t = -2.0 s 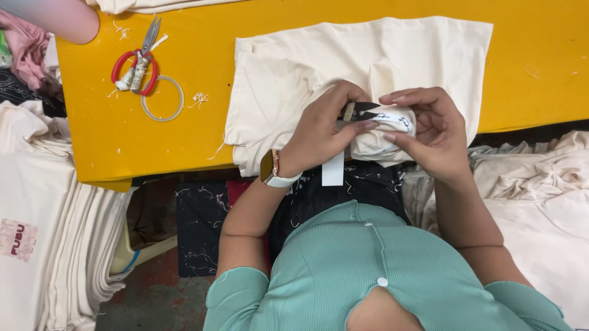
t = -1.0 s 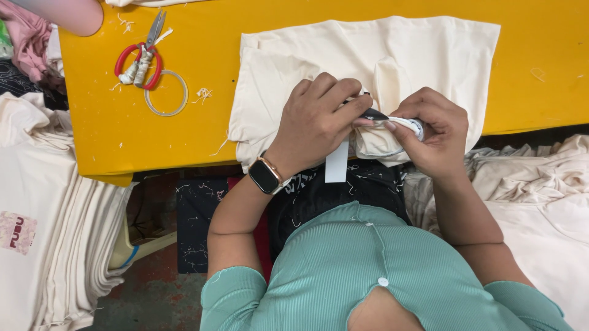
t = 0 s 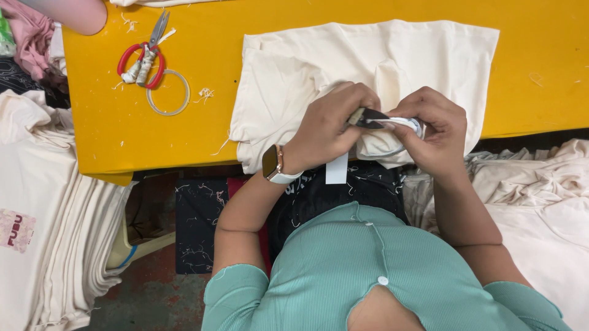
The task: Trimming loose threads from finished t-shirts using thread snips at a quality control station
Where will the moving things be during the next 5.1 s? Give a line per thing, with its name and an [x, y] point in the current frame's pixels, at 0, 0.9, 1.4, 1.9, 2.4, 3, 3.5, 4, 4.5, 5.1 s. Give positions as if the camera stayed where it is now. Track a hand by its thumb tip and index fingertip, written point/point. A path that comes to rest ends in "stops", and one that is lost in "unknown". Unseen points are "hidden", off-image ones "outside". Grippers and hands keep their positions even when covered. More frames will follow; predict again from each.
black thread snips: [364, 118] [357, 116] [373, 120] [376, 120] [371, 121] [383, 125] [373, 120] [384, 124] [367, 127] [385, 131]
left hand: [375, 121]/[371, 112] [373, 122]/[362, 113] [380, 129]/[374, 108] [381, 128]/[378, 107] [376, 130]/[379, 107] [380, 130]/[381, 111] [378, 132]/[378, 111] [381, 127]/[371, 126] [377, 139]/[377, 124] [382, 138]/[377, 125]
right hand: [385, 121]/[389, 117] [378, 134]/[389, 127] [383, 132]/[398, 127] [383, 132]/[396, 127] [384, 135]/[395, 129] [383, 136]/[395, 132] [384, 138]/[396, 130] [381, 136]/[394, 133] [383, 145]/[396, 140] [381, 144]/[396, 140]

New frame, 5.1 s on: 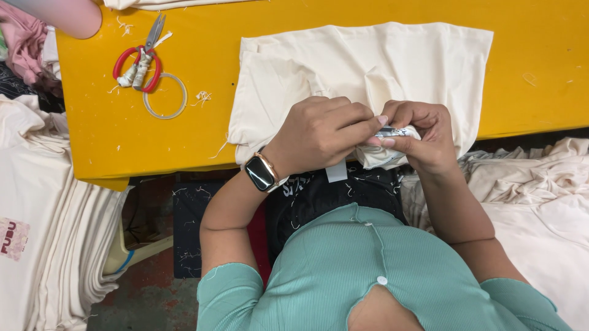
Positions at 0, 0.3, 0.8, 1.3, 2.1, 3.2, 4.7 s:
cream FUBU t-shirt: [366, 89] [367, 89] [367, 87] [370, 82] [368, 85] [373, 84] [375, 79]
black thread snips: [384, 131] [382, 129] [366, 116] [376, 119] [371, 118] [379, 126] [381, 133]
left hand: [382, 139]/[376, 126] [377, 133]/[378, 129] [372, 125]/[369, 105] [378, 127]/[373, 104] [373, 126]/[375, 108] [377, 130]/[382, 118] [397, 146]/[378, 110]
right hand: [379, 145]/[394, 141] [382, 144]/[398, 138] [382, 132]/[395, 129] [379, 128]/[392, 125] [379, 132]/[391, 127] [380, 138]/[394, 134] [379, 132]/[388, 122]

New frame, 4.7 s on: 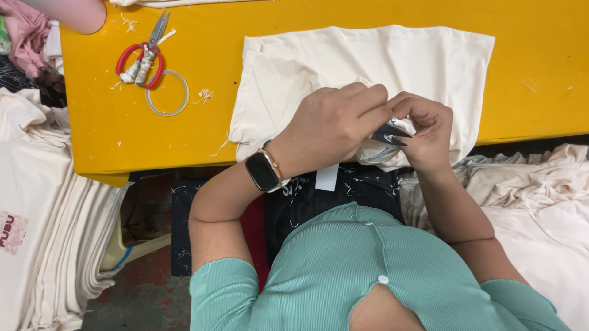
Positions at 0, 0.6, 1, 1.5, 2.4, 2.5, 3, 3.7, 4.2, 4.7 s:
cream FUBU t-shirt: [379, 81] [392, 84] [379, 87] [379, 87] [386, 86] [386, 86] [387, 87] [386, 87] [373, 88] [375, 89]
black thread snips: [385, 134] [384, 121] [371, 114] [376, 117] [375, 117] [373, 113] [371, 111] [359, 96] [365, 144] [362, 137]
left hand: [401, 148]/[381, 111] [359, 116]/[374, 109] [369, 123]/[359, 109] [376, 122]/[365, 109] [377, 116]/[383, 111] [375, 109]/[383, 109] [374, 109]/[383, 105] [366, 112]/[372, 86] [361, 118]/[377, 121] [364, 111]/[369, 114]
right hand: [382, 134]/[391, 123] [371, 128]/[391, 131] [375, 133]/[384, 130] [376, 131]/[385, 130] [376, 135]/[385, 132] [379, 135]/[390, 135] [380, 134]/[393, 136] [381, 124]/[390, 122] [397, 140]/[395, 135] [393, 118]/[398, 111]

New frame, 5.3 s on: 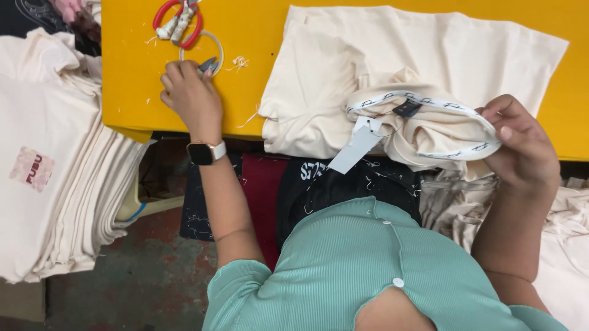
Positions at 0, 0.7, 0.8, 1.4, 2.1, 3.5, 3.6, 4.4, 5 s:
cream FUBU t-shirt: [405, 92] [429, 93] [430, 94] [430, 96] [431, 98] [420, 87] [420, 87] [424, 91] [438, 118]
left hand: [208, 73]/[196, 70] [394, 88]/[414, 86] [394, 91]/[413, 83] [391, 117]/[406, 103] [375, 117]/[393, 106] [389, 136]/[405, 119] [390, 135]/[404, 118] [382, 131]/[392, 110] [320, 42]/[322, 7]
right hand: [502, 131]/[489, 118] [555, 104]/[568, 81] [553, 105]/[565, 81] outside outside [404, 129]/[413, 129] [404, 131]/[415, 131] [463, 124]/[483, 83] [515, 208]/[500, 199]

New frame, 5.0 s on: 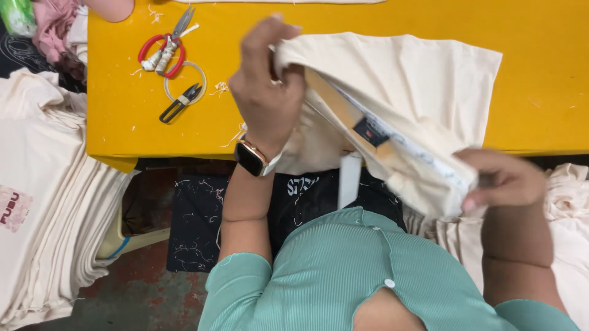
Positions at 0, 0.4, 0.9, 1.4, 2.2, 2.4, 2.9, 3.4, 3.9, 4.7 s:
cream FUBU t-shirt: [391, 115] [398, 102] [404, 91] [387, 82] [406, 84] [402, 85] [409, 91] [405, 91] [411, 86] [405, 90]

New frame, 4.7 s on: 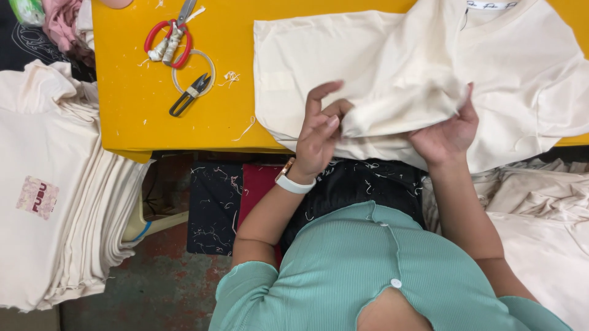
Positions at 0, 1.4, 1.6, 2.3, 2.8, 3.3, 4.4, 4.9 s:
cream FUBU t-shirt: [423, 83] [426, 85] [419, 88] [417, 71] [439, 78] [454, 79] [453, 72] [449, 73]
red-handled scissors: [174, 35] [174, 35] [174, 35] [174, 35] [174, 28] [164, 1] [374, 116] [383, 115]
left hand: [333, 120]/[330, 84] [337, 126]/[337, 110] [395, 167]/[363, 164] [352, 123]/[366, 102] [189, 41]/[164, 32] [173, 32]/[154, 12] [363, 141]/[367, 116] [368, 143]/[375, 113]
right hand: [474, 88]/[438, 71] [455, 114]/[444, 116] [429, 104]/[423, 113] [494, 73]/[516, 26] [433, 63]/[467, 22] [420, 80]/[465, 25] [418, 97]/[464, 46] [417, 98]/[465, 48]

